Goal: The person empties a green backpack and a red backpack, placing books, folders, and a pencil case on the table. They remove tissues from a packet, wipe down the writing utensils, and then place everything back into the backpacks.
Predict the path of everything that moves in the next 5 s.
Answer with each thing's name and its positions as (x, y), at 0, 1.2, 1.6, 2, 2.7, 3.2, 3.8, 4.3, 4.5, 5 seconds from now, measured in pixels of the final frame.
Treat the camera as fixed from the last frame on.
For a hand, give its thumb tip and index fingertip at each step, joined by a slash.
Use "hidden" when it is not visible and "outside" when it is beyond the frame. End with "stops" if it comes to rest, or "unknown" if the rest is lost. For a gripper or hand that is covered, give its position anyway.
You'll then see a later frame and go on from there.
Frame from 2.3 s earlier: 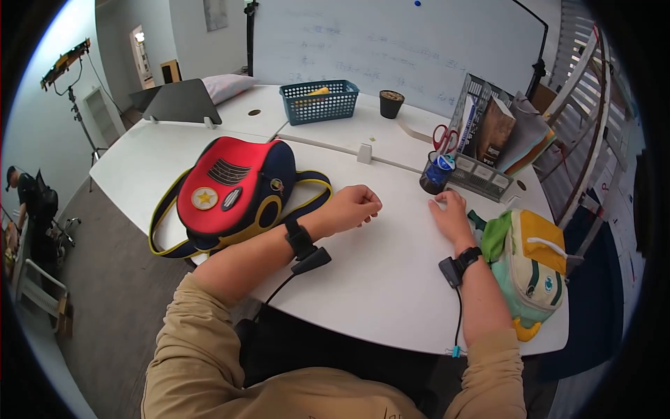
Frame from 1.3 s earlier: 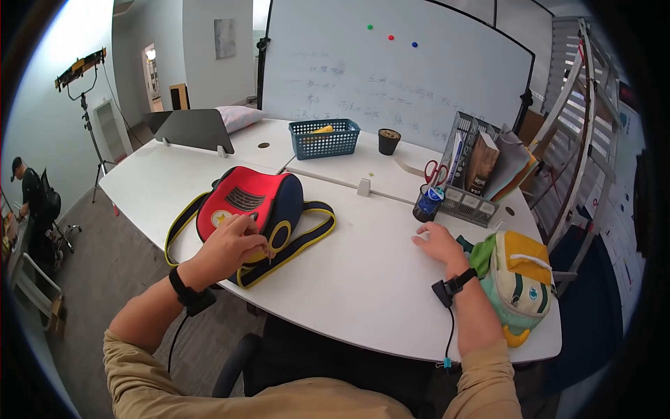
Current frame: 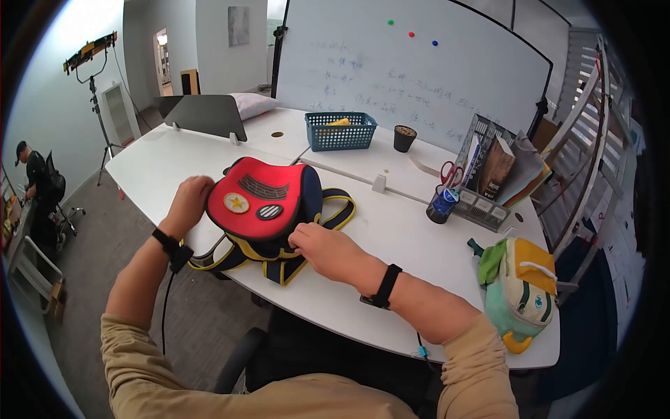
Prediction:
red and navy backpack: (262, 205) (273, 198) (275, 205) hidden hidden (272, 206) (266, 192) (264, 190) (246, 169) (243, 167)
teal pencil case: hidden hidden (311, 214) (392, 208) (405, 212) stops
purple spiral notebook: hidden (273, 211) hidden hidden hidden (256, 169) (307, 255) (374, 237) (367, 221) (341, 200)
blue and orange book: hidden hidden hidden hidden hidden hidden (320, 312) (372, 284) (365, 262) (346, 233)
worn cream paperback: hidden hidden hidden hidden hidden (261, 176) (313, 234) (371, 294) (362, 271) (373, 217)
translucent plastic folder: hidden hidden hidden hidden hidden (287, 173) (355, 243) (420, 244) (414, 226) (390, 203)
left hand: (210, 188)/(212, 186) (259, 191)/(249, 183) (264, 204)/(273, 193) unknown
right hand: (302, 252)/(298, 247) (289, 213)/(318, 170) (339, 194)/(357, 184) (433, 201)/(426, 207) (352, 247)/(359, 213) (314, 245)/(310, 217) (328, 263)/(322, 251) (396, 246)/(387, 242) (388, 228)/(382, 223) (372, 195)/(373, 197)

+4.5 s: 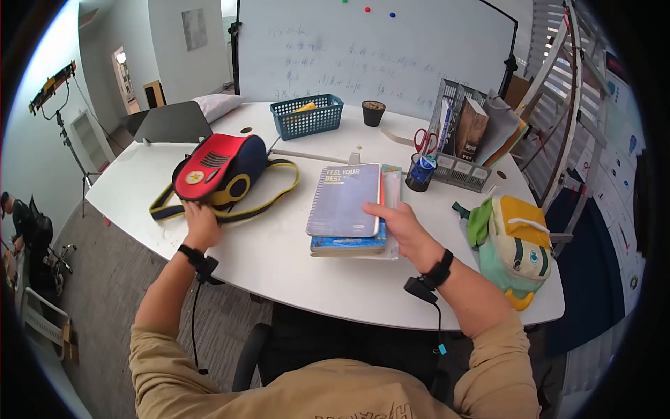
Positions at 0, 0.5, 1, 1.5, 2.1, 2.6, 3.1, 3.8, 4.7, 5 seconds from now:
teal pencil case: (393, 172) (393, 172) (393, 172) (393, 172) (393, 172) (392, 185) (400, 192) (401, 175) (406, 185) (409, 185)
purple spiral notebook: (344, 201) (315, 185) (295, 179) (286, 157) (300, 172) stops
blue and orange book: (349, 242) (326, 216) (306, 206) (287, 197) stops
worn cream paperback: (348, 251) (350, 196) (347, 165) (330, 211) stops
translucent plastic folder: (393, 199) (367, 179) (391, 143) (374, 115) (334, 183) stops
left hand: (212, 221)/(203, 201) (313, 198)/(307, 203) (285, 186)/(277, 179) (269, 159)/(266, 156) (278, 171)/(285, 178) (344, 184)/(342, 171) (383, 231)/(375, 200) (391, 177)/(396, 169) (389, 186)/(392, 182) (387, 195)/(385, 184)
right hand: (366, 205)/(361, 201) (345, 174)/(348, 176) (374, 143)/(375, 145) (378, 114)/(379, 117) (374, 161)/(372, 165) (382, 212)/(410, 196) (416, 202)/(408, 206) (395, 207)/(402, 194) (412, 202)/(408, 193) (417, 195)/(409, 191)

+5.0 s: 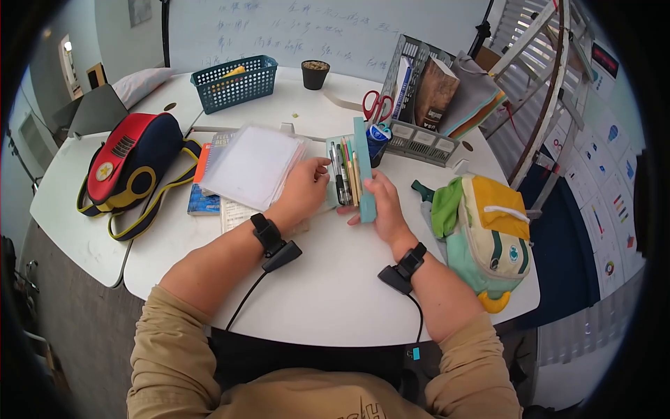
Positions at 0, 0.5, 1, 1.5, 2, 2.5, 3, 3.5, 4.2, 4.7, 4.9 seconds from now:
teal pencil case: (353, 171) (343, 164) (352, 160) (334, 163) (361, 153) (366, 152) (353, 161) (330, 148) (314, 137) stops
bunch of pens and pencils: (344, 173) (331, 174) (340, 187) (335, 195) (343, 192) stops
black mesh pen cup: (376, 147) (376, 147) (376, 147) (376, 147) (376, 147) (376, 147) (376, 147) (376, 147) (376, 147) (362, 148) (363, 147)
left hand: (327, 177)/(324, 162) (343, 188)/(321, 163) (347, 193)/(330, 160) (333, 180)/(325, 160) (329, 180)/(324, 161) (334, 171)/(338, 164) (340, 170)/(347, 176) (326, 156)/(334, 158) (272, 171)/(264, 149) (273, 177)/(265, 157) (276, 180)/(269, 159)
right hand: (366, 179)/(355, 171) (346, 184)/(363, 160) (356, 184)/(376, 152) (353, 198)/(365, 155) (370, 185)/(385, 151) (380, 178)/(377, 155) (344, 189)/(367, 151) (360, 181)/(352, 170) (322, 137)/(316, 148) (374, 136)/(390, 99) (373, 138)/(389, 102)

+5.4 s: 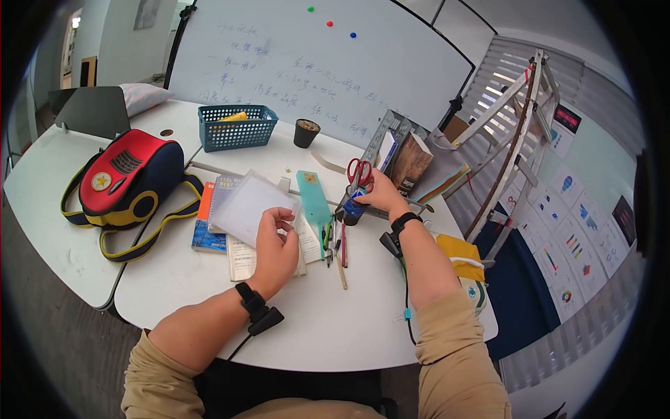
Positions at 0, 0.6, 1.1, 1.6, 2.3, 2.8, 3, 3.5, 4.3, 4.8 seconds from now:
red-handled scissors: (358, 174) (356, 172) (358, 166) (393, 135) (341, 195) (318, 203) stops
blue tissue packet: (354, 204) (352, 204) (355, 199) (372, 165) (329, 218) (317, 236) stops
white book with blue spine: (386, 151) (386, 151) (386, 151) (386, 151) (386, 151) (386, 151) (386, 151) (386, 151) (394, 149) (290, 165)
left hand: (291, 232)/(289, 214) (292, 232)/(290, 215) (293, 234)/(290, 215) (291, 232)/(289, 214) (292, 233)/(289, 213) (293, 234)/(289, 213) (293, 234)/(289, 213) (295, 235)/(292, 215) (300, 239)/(298, 222) (305, 242)/(307, 233)
right hand: (356, 201)/(362, 177) (355, 198)/(357, 184) (354, 191)/(357, 178) (374, 156)/(376, 151) (328, 207)/(332, 211) (368, 209)/(370, 201) (403, 213)/(404, 208) (402, 185)/(407, 186) (409, 141)/(415, 144) (338, 153)/(328, 157)

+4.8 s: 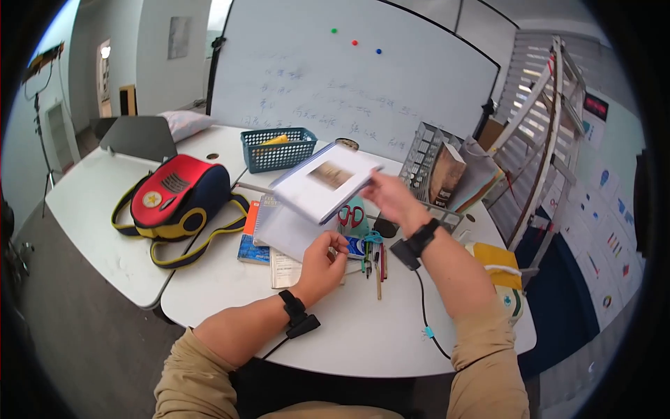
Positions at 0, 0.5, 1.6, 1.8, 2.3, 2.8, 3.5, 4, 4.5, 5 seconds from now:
white book with blue spine: (327, 182) (272, 211) (272, 211) (272, 211) (272, 211) (272, 211) (272, 211) hidden hidden hidden
thick brown book: (446, 175) (451, 172) (340, 185) (345, 197) stops
grey and yellow zip folders: (478, 176) (478, 176) (478, 176) (478, 176) (474, 176) (491, 141) (323, 126) (285, 200) stops
green and yellow backpack: (496, 278) (496, 278) (496, 278) (496, 278) (496, 278) (496, 278) (496, 278) (496, 278) (492, 293) (490, 293)
left hand: (342, 253)/(343, 244) (344, 253)/(346, 246) (345, 256)/(347, 249) (346, 257)/(350, 250) (346, 258)/(349, 251) (346, 258)/(349, 252) (349, 260)/(352, 254) stops
right hand: (371, 168)/(362, 173) (446, 173)/(466, 177) (381, 173)/(371, 179) (388, 177)/(388, 179) (471, 180)/(477, 193) (494, 144)/(495, 153) (381, 95)/(372, 98) (391, 170)/(390, 172) (507, 275)/(509, 270) (519, 277)/(519, 274)

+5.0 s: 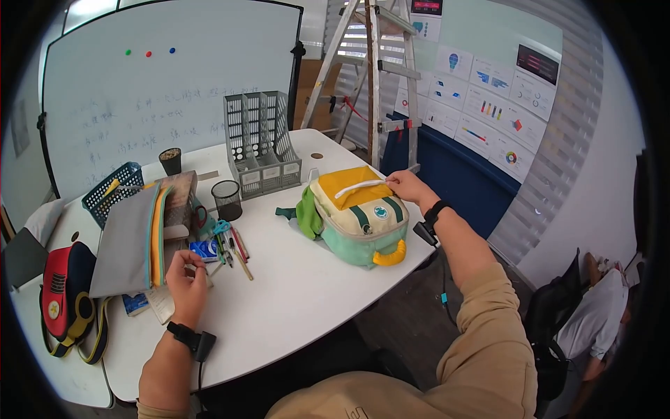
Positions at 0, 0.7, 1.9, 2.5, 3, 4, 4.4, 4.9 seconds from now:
green and yellow backpack: (356, 216) (352, 218) (340, 225) (347, 219) (348, 214) (345, 220) (341, 222) (339, 222)
right hand: (386, 184)/(386, 181) (383, 179)/(382, 176) (334, 192)/(336, 183) (355, 190)/(353, 188) (347, 187)/(349, 185) (358, 183)/(356, 183) (355, 186)/(351, 182) (367, 181)/(368, 180)

